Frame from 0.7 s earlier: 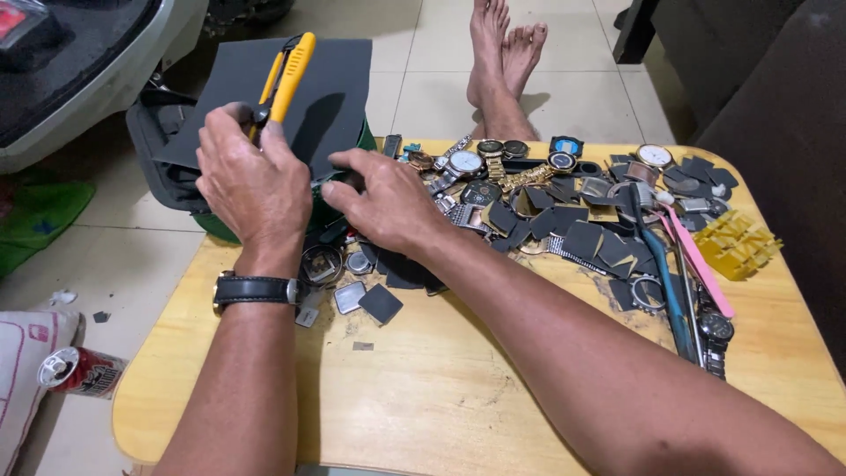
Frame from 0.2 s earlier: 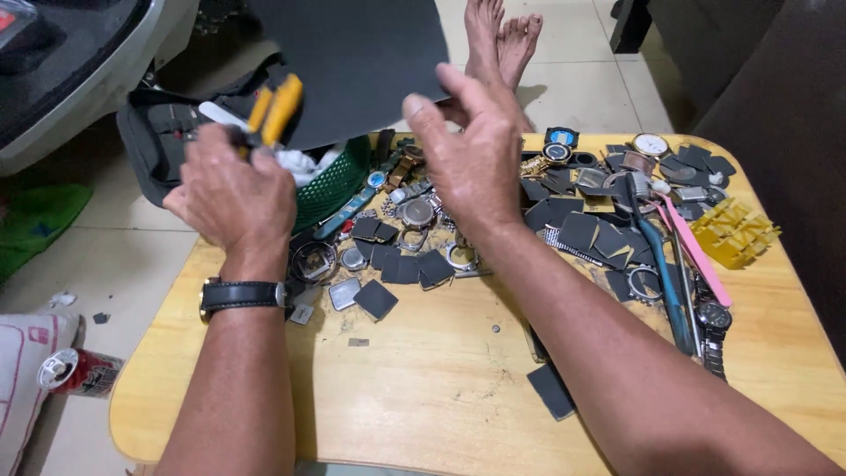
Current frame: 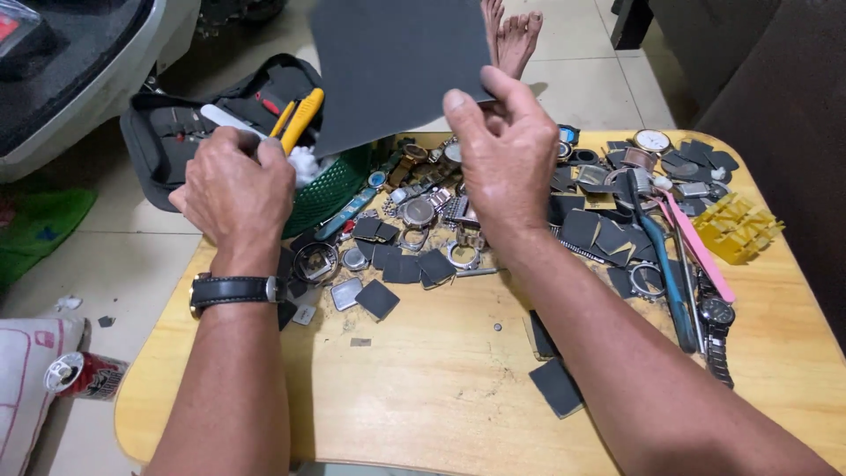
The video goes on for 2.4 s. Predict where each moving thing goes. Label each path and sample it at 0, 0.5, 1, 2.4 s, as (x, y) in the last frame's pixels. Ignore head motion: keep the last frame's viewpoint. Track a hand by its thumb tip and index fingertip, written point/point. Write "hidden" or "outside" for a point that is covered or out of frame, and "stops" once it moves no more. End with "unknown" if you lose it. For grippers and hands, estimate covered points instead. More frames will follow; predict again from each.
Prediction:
large dark gray sandpaper sheet: (399, 69) (417, 117) (426, 137) (443, 153)
left hand: (264, 146)/(260, 151) (267, 163)/(259, 132) (284, 136)/(267, 125) (394, 191)/(392, 183)
right hand: (455, 108)/(492, 74) (506, 96)/(521, 80) (501, 133)/(511, 114) (615, 222)/(612, 219)

